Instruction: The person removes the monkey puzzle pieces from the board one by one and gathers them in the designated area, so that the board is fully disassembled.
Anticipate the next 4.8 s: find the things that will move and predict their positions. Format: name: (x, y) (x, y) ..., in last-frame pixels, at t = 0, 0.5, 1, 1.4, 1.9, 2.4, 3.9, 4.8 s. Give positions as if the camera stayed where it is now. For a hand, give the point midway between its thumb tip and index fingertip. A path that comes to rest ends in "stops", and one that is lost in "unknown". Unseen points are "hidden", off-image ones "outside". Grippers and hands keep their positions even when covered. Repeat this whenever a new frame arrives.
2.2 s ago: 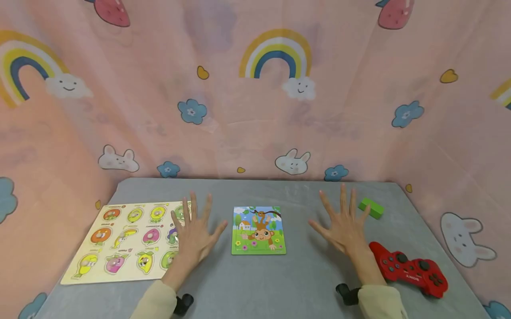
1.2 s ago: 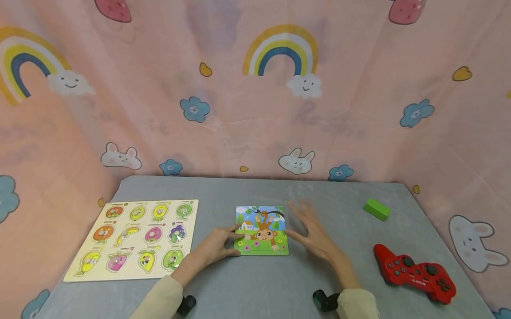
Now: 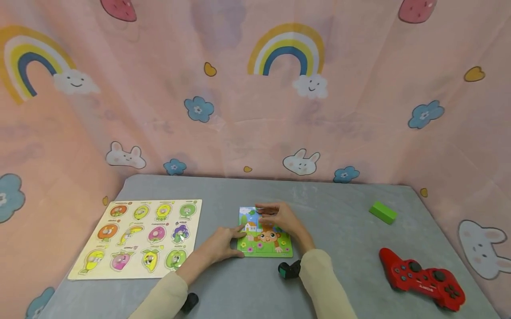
sky and tree corner puzzle piece: (250, 216) (250, 216) (250, 216) (250, 215) (251, 214) (250, 215) (285, 213) (299, 216)
right hand: (265, 212) (260, 215) (255, 217) (254, 218) (254, 216) (258, 214) (296, 210) (307, 214)

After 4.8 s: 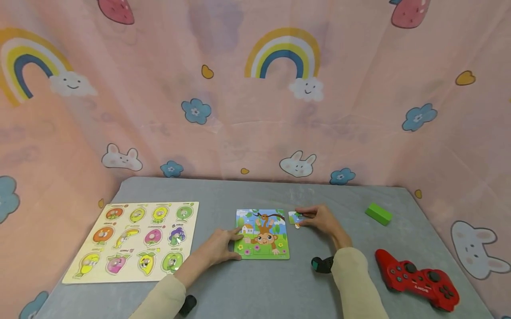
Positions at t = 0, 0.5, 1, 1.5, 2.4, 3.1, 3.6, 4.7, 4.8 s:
monkey legs and branch puzzle piece: (262, 219) (262, 219) (262, 219) (262, 219) (261, 218) (262, 218) (263, 217) (304, 216) (307, 217)
right hand: (304, 216) (305, 212) (289, 210) (272, 216) (266, 219) (271, 215) (271, 215) (313, 215) (316, 216)

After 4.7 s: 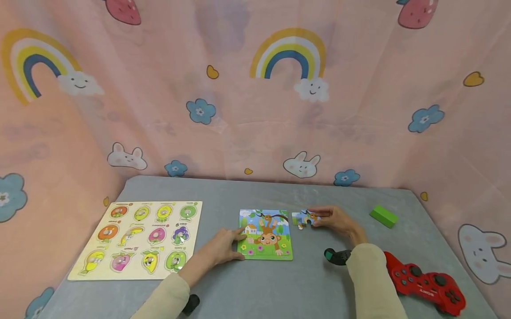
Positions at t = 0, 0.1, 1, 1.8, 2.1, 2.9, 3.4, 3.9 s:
monkey legs and branch puzzle piece: (308, 217) (310, 218) (319, 219) stops
right hand: (317, 216) (320, 217) (327, 217) (323, 212) (307, 214) (285, 220) (284, 219) (290, 215)

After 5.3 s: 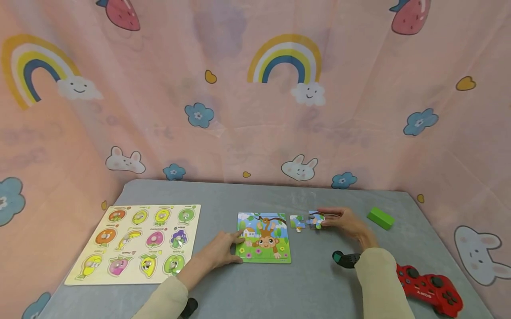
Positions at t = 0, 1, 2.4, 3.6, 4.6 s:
branch and leaves corner puzzle piece: (316, 219) (338, 224) stops
little house puzzle piece: (248, 236) (248, 236) (248, 236) (249, 235) (261, 231)
right hand: (326, 215) (347, 222) (275, 223) (257, 234) (273, 230)

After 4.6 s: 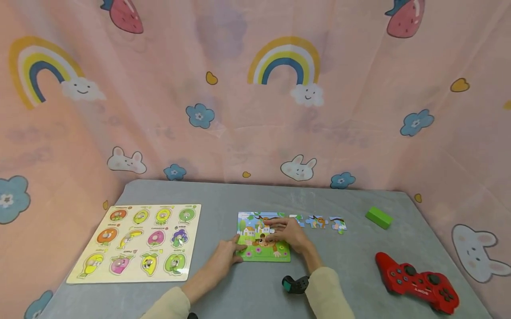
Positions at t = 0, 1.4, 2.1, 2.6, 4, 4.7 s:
little house puzzle piece: (261, 230) (303, 239) stops
monkey face puzzle piece: (264, 237) (264, 237) (264, 237) (265, 236) (279, 231) (318, 237)
right hand: (273, 229) (309, 237) (276, 228) (270, 234) (288, 226) (328, 232)

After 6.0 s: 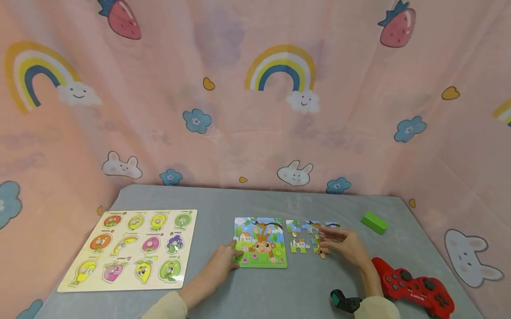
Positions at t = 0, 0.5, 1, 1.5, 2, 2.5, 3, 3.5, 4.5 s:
monkey ear and tree puzzle piece: (276, 241) (276, 241) (276, 241) (276, 240) (275, 238) (283, 236) (302, 237) (327, 238) (342, 246)
right hand: (326, 235) (302, 231) (284, 237) (282, 239) (283, 237) (293, 234) (312, 237) (335, 238) (351, 247)

